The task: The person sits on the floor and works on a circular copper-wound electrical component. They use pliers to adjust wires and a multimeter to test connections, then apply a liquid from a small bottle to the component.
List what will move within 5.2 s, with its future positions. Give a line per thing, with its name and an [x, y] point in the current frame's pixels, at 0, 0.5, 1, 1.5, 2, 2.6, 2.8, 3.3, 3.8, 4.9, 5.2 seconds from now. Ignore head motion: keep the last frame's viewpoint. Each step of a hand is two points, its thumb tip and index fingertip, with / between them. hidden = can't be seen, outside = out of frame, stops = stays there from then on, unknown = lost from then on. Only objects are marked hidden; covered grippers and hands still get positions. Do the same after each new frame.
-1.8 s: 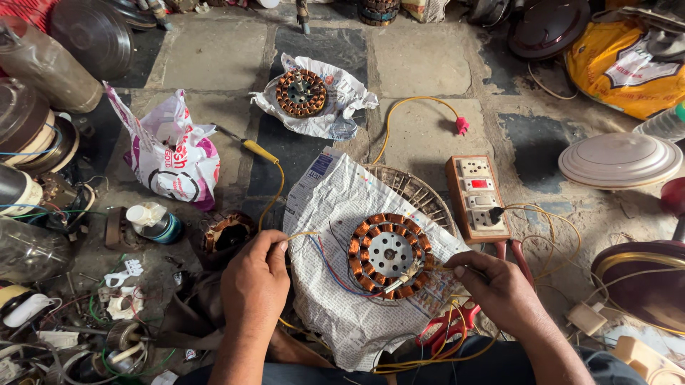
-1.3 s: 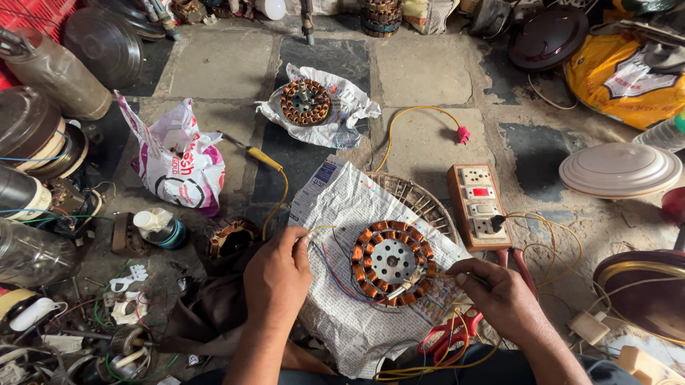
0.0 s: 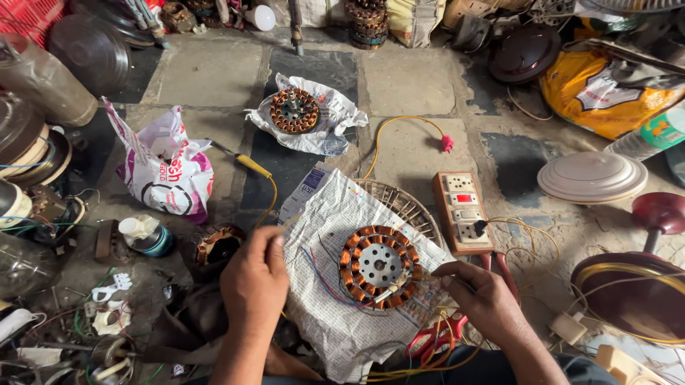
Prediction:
yellow test lead wires: [287, 225] outside [330, 349] [262, 351] [277, 334] [249, 319] stops
black power plug: [479, 227] [479, 227] [479, 227] [479, 227] [486, 228] [488, 216] stops
left hand: [278, 240]/[274, 232] [296, 324]/[306, 322] [327, 372]/[339, 364] [251, 328]/[255, 326] [269, 315]/[274, 314] [343, 273]/[326, 284] [341, 253]/[332, 258] [330, 262]/[331, 247] [350, 272]/[353, 265] [351, 268]/[351, 265] [343, 265]/[338, 255]
right hand: [446, 282]/[439, 277] [475, 341]/[470, 339] outside [482, 279]/[487, 258] [472, 221]/[487, 222] [511, 230]/[512, 228] [510, 250]/[520, 235] [370, 308]/[372, 286] [362, 280]/[363, 275] [364, 280]/[365, 275] [357, 285]/[358, 277]

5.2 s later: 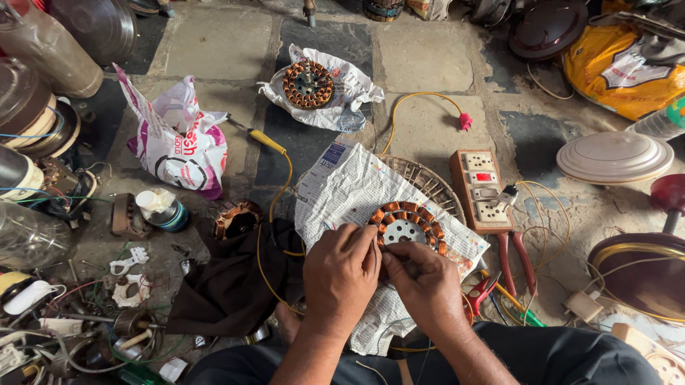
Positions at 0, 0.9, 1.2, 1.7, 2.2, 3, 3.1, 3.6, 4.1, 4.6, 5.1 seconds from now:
red-handled wire stripper pliers: outside outside outside outside outside [465, 384] outside [570, 363] [437, 305] [484, 282] [433, 297]
left hand: [375, 239]/[371, 230] [384, 242]/[384, 236] [377, 237]/[387, 237] [381, 241]/[390, 228] [380, 240]/[387, 233] [394, 245]/[401, 241] [392, 245]/[399, 240] [402, 252]/[409, 247] [410, 259]/[416, 256] [413, 262]/[421, 257] [407, 254]/[411, 253]
right hand: [386, 260]/[385, 252] [524, 284]/[525, 271] [512, 264]/[519, 248] outside outside/[433, 371] [469, 366]/[463, 300] outside/[457, 335] [567, 378]/[563, 314] [447, 317]/[447, 253] [468, 292]/[468, 268] [434, 307]/[449, 250]

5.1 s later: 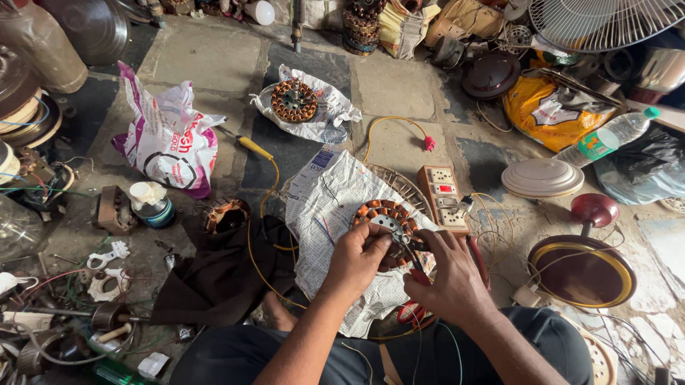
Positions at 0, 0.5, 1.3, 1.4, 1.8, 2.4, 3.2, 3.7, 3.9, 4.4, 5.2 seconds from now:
yellow test lead wires: [265, 281] [265, 281] [265, 281] [265, 281] [265, 281] [265, 281] [283, 290] [281, 266] [283, 288] [272, 299] [282, 293]
red-handled wire stripper pliers: [415, 260] [410, 256] [411, 258] [412, 257] [472, 255] [473, 367] [462, 366] [456, 366] [457, 372] [462, 367] [462, 367]
left hand: [389, 238]/[392, 237] [387, 238]/[392, 239] [388, 234]/[390, 234] [388, 235]/[390, 234] [378, 229]/[382, 227] [298, 211]/[298, 211] [251, 236]/[259, 243] [258, 215]/[251, 217] [249, 222]/[254, 223] [248, 253]/[250, 255] [254, 252]/[259, 253]
right hand: [412, 280]/[424, 233] [408, 278]/[419, 230] [410, 276]/[416, 240] [409, 277]/[415, 242] [452, 269]/[458, 240] [430, 362]/[436, 345] [387, 384]/[386, 382] outside/[404, 380] [408, 384]/[399, 371] [304, 316]/[316, 290] [305, 308]/[317, 301]

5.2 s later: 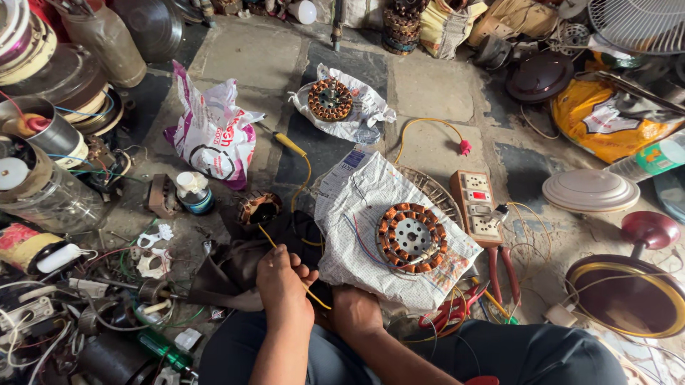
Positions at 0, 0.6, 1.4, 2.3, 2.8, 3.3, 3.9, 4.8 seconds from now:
yellow test lead wires: [305, 289] [300, 295] [305, 249] [307, 229] [321, 226] [377, 262] [333, 225] [332, 229]
left hand: [281, 248]/[285, 248] [264, 251]/[272, 249] [296, 240]/[307, 243] [310, 237]/[305, 235] [323, 231]/[322, 228] [378, 263]/[374, 261] [333, 229]/[329, 229] [332, 233]/[328, 233]
right hand: [326, 305]/[337, 299] [344, 308]/[344, 303] [317, 313]/[312, 290] [501, 201]/[499, 202] [483, 222]/[498, 223] [364, 286]/[355, 281] [431, 284]/[433, 275] [424, 285]/[425, 274]

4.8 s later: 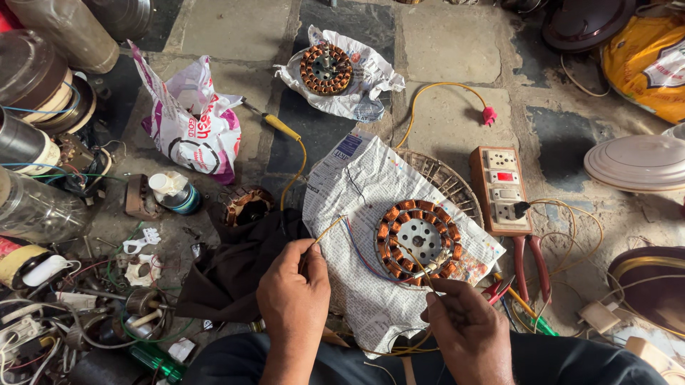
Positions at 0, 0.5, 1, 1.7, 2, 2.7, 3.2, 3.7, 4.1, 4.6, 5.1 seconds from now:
yellow test lead wires: [319, 238] [317, 235] [311, 234] [316, 259] [332, 280] [281, 266] [266, 317] stops
black power plug: [521, 207] [521, 207] [521, 207] [521, 207] [521, 207] [530, 205] hidden hidden hidden [532, 183] [532, 183]
small bottle with blue label: [177, 194] [177, 194] [177, 194] [177, 194] [177, 194] [177, 194] [177, 194] [177, 194] [177, 194] [169, 203] [411, 336]
white bottle cap: [159, 182] [159, 182] [159, 182] [159, 182] [159, 182] [159, 182] [159, 182] [159, 182] [159, 182] [142, 197] [425, 340]
translucent plastic wrap piece: [172, 184] [172, 184] [172, 184] [172, 184] [172, 184] [172, 184] hidden hidden hidden hidden [405, 322]
left hand: [316, 248]/[313, 247] [316, 246]/[313, 245] [309, 247]/[304, 247] [317, 265]/[321, 267] [331, 294]/[343, 292] [273, 255]/[273, 253] [422, 301]/[389, 233] [426, 262]/[421, 239] [275, 209]/[239, 169] [168, 189]/[146, 186] outside/[429, 323]
right hand: [431, 300]/[432, 286] [430, 302]/[433, 288] [429, 302]/[432, 288] [435, 296]/[433, 297] [346, 325]/[347, 308] [523, 197]/[534, 201] [522, 217]/[533, 197] [432, 229]/[442, 195] unknown

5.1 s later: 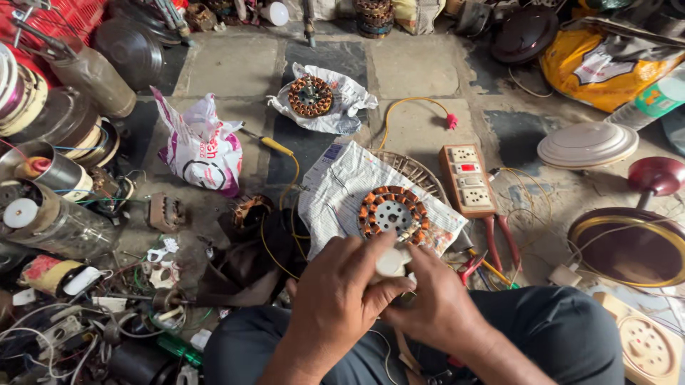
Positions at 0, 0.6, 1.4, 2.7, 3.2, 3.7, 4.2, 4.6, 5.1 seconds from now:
small bottle with blue label: [387, 273] [388, 270] [396, 282] [365, 256] [356, 236] [426, 257] [464, 208] [456, 204] [455, 203]
white bottle cap: [392, 260] [423, 269] hidden [412, 163] stops
translucent plastic wrap piece: [385, 269] [401, 269] [410, 283] [366, 227] [361, 153] [363, 162] stops
left hand: [407, 282]/[387, 236] [397, 289]/[377, 244] [387, 286]/[376, 259] [382, 258]/[356, 226] [372, 241]/[341, 220] [403, 289]/[384, 233] [291, 193]/[283, 184] [296, 194]/[289, 186] [297, 194]/[291, 185]
right hand: [380, 305]/[394, 247] [411, 299]/[422, 241] [442, 286]/[441, 268] [386, 211]/[376, 201] [386, 144]/[392, 133] [412, 280]/[430, 234] [473, 232]/[463, 184] [476, 224]/[455, 178] [476, 222]/[452, 176]

